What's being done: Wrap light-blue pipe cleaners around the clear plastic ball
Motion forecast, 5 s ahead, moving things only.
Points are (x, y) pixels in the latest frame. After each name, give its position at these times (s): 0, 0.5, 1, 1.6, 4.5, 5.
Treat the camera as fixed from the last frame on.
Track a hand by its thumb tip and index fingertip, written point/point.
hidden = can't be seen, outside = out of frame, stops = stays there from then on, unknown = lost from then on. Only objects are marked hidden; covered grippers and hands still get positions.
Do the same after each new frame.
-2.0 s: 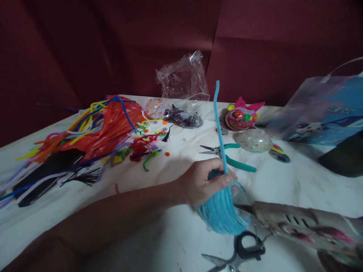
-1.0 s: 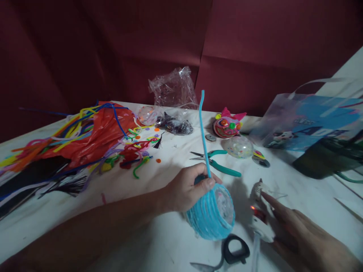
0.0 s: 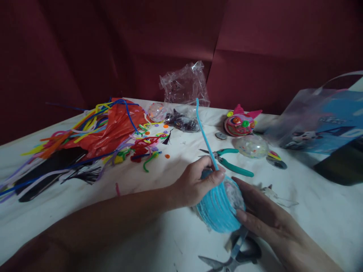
clear plastic ball wrapped in light-blue pipe cleaner: (221, 204) (224, 199) (229, 201) (231, 203) (227, 265) (227, 267)
left hand: (228, 172)/(224, 175) (243, 208)/(210, 164) (245, 220)/(219, 169) (245, 220)/(224, 178) outside/(250, 226) outside/(247, 225)
right hand: (237, 203)/(229, 179) (242, 201)/(237, 179) (245, 210)/(247, 181) (246, 210)/(251, 182) unknown

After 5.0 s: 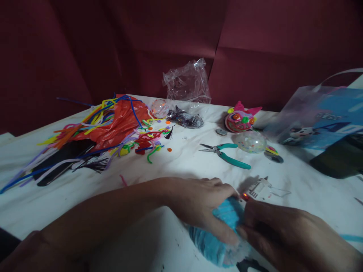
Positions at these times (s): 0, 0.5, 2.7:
clear plastic ball wrapped in light-blue pipe cleaner: (220, 233) (221, 178) (238, 178)
left hand: (237, 248)/(239, 203) (227, 165)/(219, 156) (245, 194)/(224, 156)

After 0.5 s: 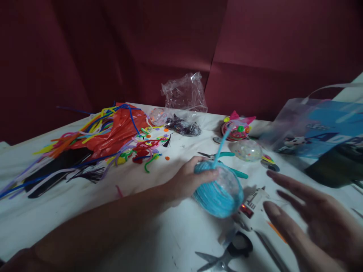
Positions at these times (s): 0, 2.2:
clear plastic ball wrapped in light-blue pipe cleaner: (218, 190) (235, 191)
left hand: (223, 177)/(215, 167) (242, 208)/(221, 167)
right hand: (256, 201)/(258, 180) (242, 201)/(237, 174)

